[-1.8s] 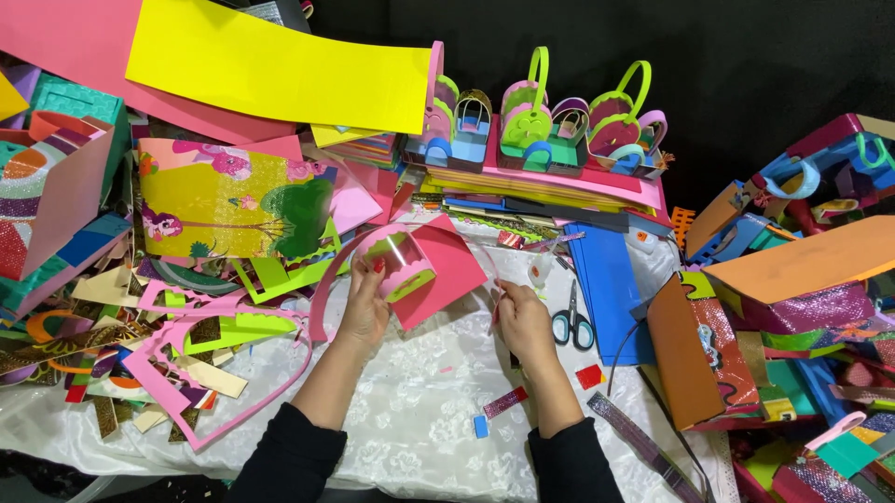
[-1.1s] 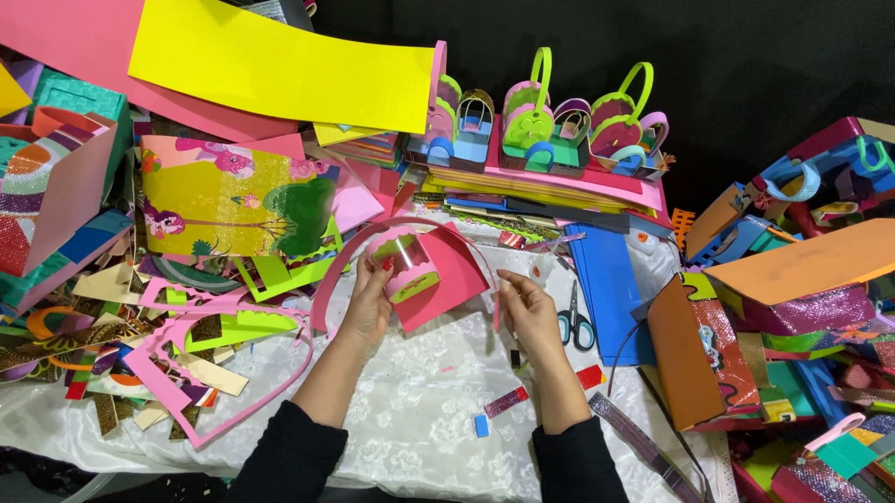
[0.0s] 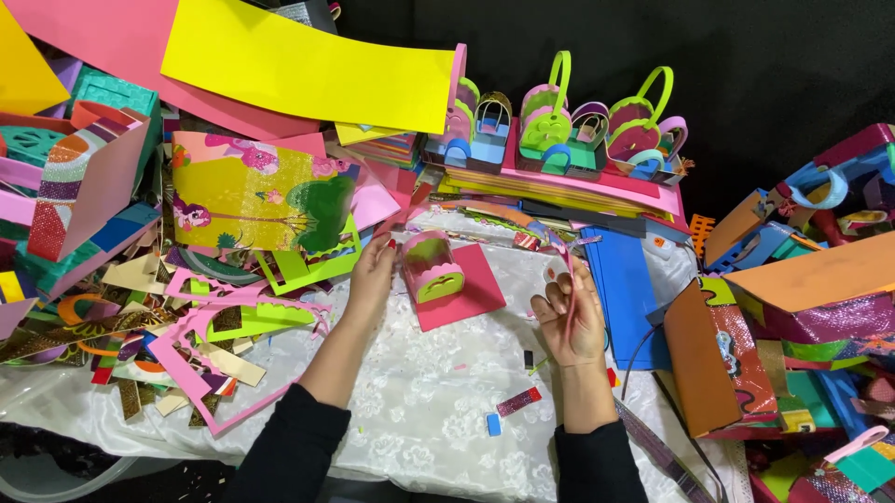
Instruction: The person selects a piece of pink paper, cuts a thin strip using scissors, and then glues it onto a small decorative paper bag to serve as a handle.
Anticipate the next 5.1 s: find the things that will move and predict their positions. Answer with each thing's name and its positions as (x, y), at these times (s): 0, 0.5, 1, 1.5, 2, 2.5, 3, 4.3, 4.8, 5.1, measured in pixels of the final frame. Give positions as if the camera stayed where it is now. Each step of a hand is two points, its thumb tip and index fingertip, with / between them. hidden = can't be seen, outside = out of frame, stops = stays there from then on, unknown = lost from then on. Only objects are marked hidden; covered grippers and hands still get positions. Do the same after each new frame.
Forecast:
small pink and green craft basket on a pink base: (447, 279) (447, 279) (447, 279) (447, 279) (447, 279) (447, 279) (447, 279) (447, 279) (476, 324) (466, 312)
long pink strip with a printed side: (482, 208) (438, 234) (429, 235) (401, 217) (410, 247) (375, 299) (400, 234) (433, 281) (488, 286) (484, 277)
left hand: (392, 249)/(389, 232) (382, 203)/(369, 189) (387, 199)/(368, 175) (366, 175)/(356, 154) (388, 194)/(390, 174) (409, 214)/(418, 199) (413, 245)/(409, 211) (435, 267)/(447, 251) (458, 366)/(459, 262) (440, 339)/(442, 254)
right hand: (574, 281)/(569, 259) (506, 317)/(501, 291) (500, 335)/(489, 308) (514, 328)/(493, 312) (520, 326)/(502, 322) (495, 327)/(491, 316) (506, 312)/(507, 292) (549, 287)/(547, 274) (550, 299)/(552, 291) (565, 296)/(565, 291)

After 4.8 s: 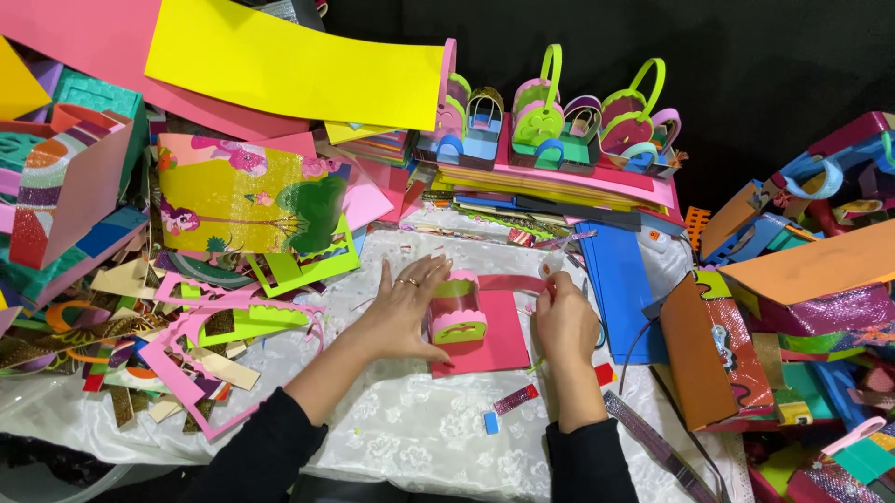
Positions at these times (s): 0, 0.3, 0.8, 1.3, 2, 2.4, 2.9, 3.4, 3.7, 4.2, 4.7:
small pink and green craft basket on a pink base: (470, 321) (460, 309) (433, 312) (432, 290) stops
long pink strip with a printed side: (482, 282) (478, 273) (457, 276) (452, 247) (450, 244) (447, 246) (447, 249) (444, 244) (444, 244) (440, 242) (434, 243)
left hand: (452, 364)/(451, 259) (434, 337)/(434, 251) (403, 335)/(418, 246) (408, 317)/(407, 234) (415, 307)/(399, 228) (420, 310)/(402, 229) (413, 307)/(400, 230) (420, 300)/(400, 230) (423, 302)/(403, 232) (363, 298)/(374, 259) (368, 339)/(385, 316)
right hand: (545, 294)/(547, 286) (560, 291)/(560, 286) (560, 286)/(562, 275) (523, 303)/(524, 292) (517, 322)/(508, 297) (496, 323)/(487, 313) (508, 328)/(507, 322) (479, 317)/(481, 311) (472, 319)/(475, 312) (477, 313)/(475, 301) (476, 312)/(476, 300)

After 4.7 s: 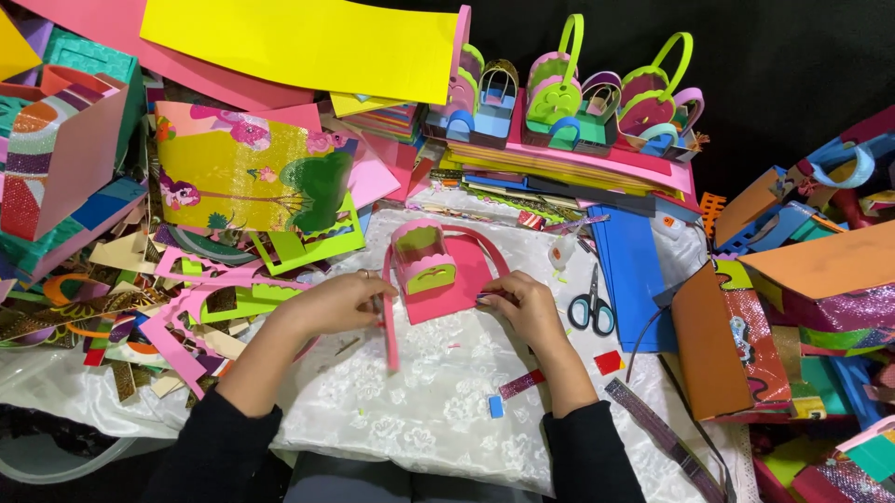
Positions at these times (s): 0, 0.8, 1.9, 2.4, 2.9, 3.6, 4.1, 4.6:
small pink and green craft basket on a pink base: (439, 270) (439, 266) (447, 254) (452, 253) (456, 247) (454, 251) (456, 257) (455, 260)
long pink strip with a printed side: (442, 228) (447, 226) (440, 208) (443, 192) (451, 197) (450, 201) (456, 199) (448, 198)
left hand: (373, 324)/(389, 301) (415, 322)/(398, 310) (369, 267)/(365, 235) (444, 293)/(409, 223) (445, 313)/(404, 210) (440, 297)/(401, 210) (421, 273)/(414, 217) (428, 277)/(415, 216)
right hand: (483, 299)/(483, 287) (486, 298)/(488, 290) (500, 277)/(505, 279) (505, 281)/(508, 274) (504, 285)/(506, 280) (501, 280)/(516, 284) (509, 276)/(518, 279) (503, 284)/(500, 279)

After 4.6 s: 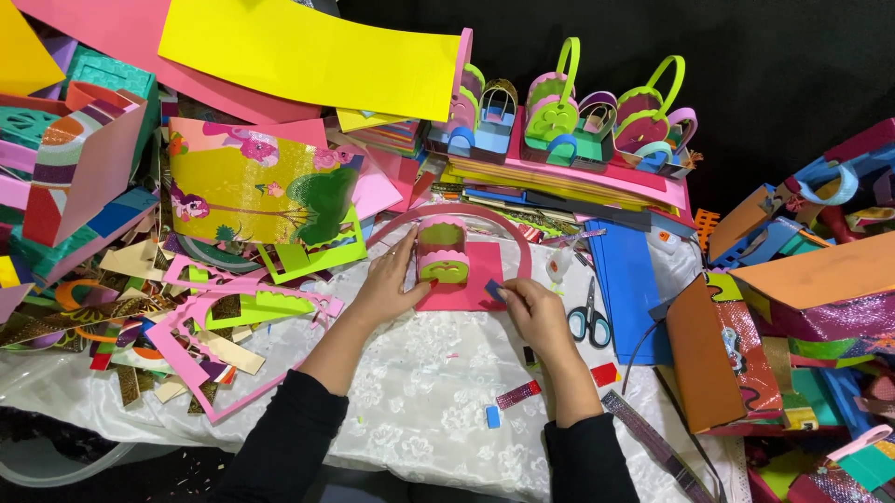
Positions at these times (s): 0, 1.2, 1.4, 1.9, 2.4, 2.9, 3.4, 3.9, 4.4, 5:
small pink and green craft basket on a pink base: (454, 270) (457, 261) (457, 261) (457, 261) (462, 276) (462, 264) (452, 248) (441, 239) (462, 237) (457, 235)
long pink strip with a printed side: (447, 208) (470, 203) (485, 162) (486, 160) (487, 183) stops
small white glue bottle: (558, 265) (558, 265) (558, 265) (558, 265) (558, 265) (552, 255) (560, 242) (561, 258) (534, 237) (572, 243)
left hand: (428, 286)/(417, 226) (501, 282)/(506, 273) (508, 281)/(515, 269) (491, 303)/(495, 297) (446, 293)/(428, 222) (455, 275)/(420, 226) (442, 256)/(404, 226) (429, 242)/(399, 226) (455, 271)/(432, 216) (442, 255)/(436, 238)
right hand: (502, 293)/(499, 288) (507, 288)/(512, 287) (506, 289)/(517, 273) (515, 285)/(521, 280) (550, 274)/(561, 263) (531, 253)/(547, 243) (557, 252)/(564, 243) (557, 264)/(564, 247) (547, 241)/(548, 235) (574, 241)/(582, 229)

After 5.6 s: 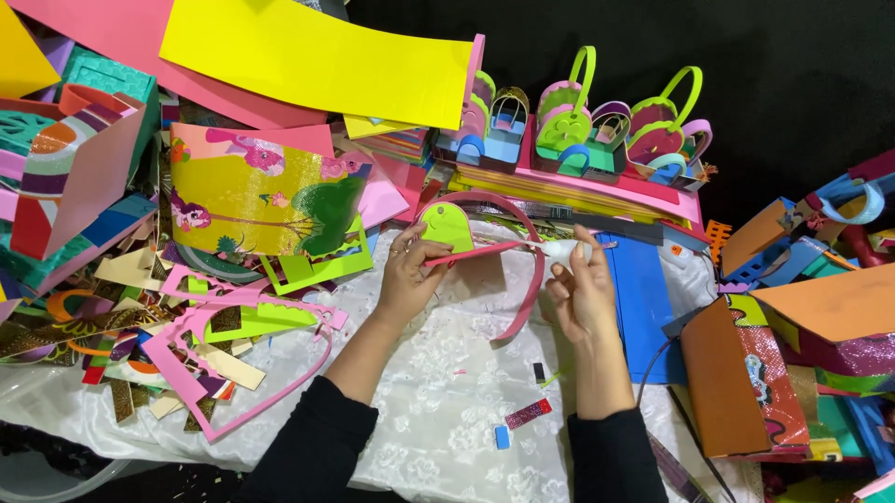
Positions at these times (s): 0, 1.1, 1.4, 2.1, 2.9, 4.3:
small white glue bottle: (566, 251) (576, 244) (579, 244) (594, 246) (613, 248) (600, 255)
right hand: (578, 248)/(576, 233) (568, 236)/(572, 232) (571, 237)/(574, 234) (588, 237)/(593, 237) (610, 240)/(614, 239) (598, 256)/(610, 250)

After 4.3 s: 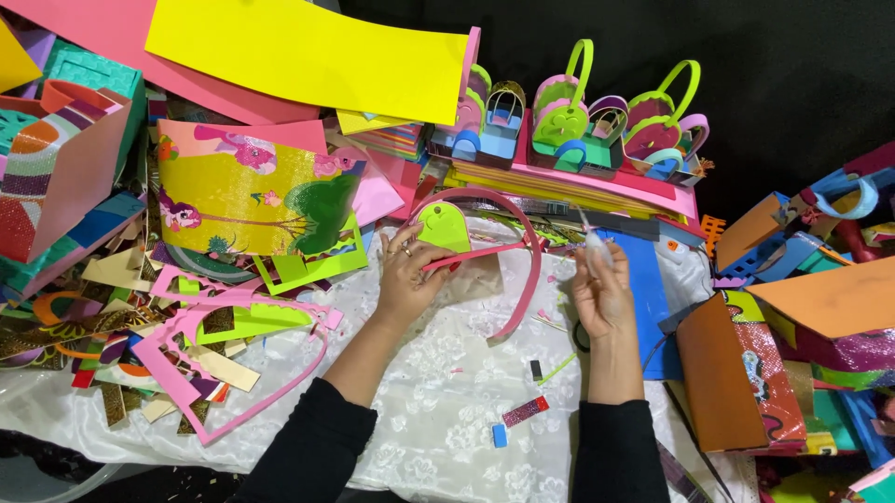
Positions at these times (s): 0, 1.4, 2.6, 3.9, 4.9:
small pink and green craft basket on a pink base: (456, 240) (460, 228) (467, 263) stops
long pink strip with a printed side: (502, 200) (502, 200) (466, 210) stops
small white glue bottle: (597, 251) (580, 266) hidden hidden hidden
left hand: (450, 271)/(452, 257) (455, 250)/(455, 236) (468, 266)/(471, 254) stops
right hand: (595, 253)/(607, 246) (588, 273)/(610, 255) (511, 231)/(508, 238) (506, 241)/(501, 244) (505, 242)/(501, 246)

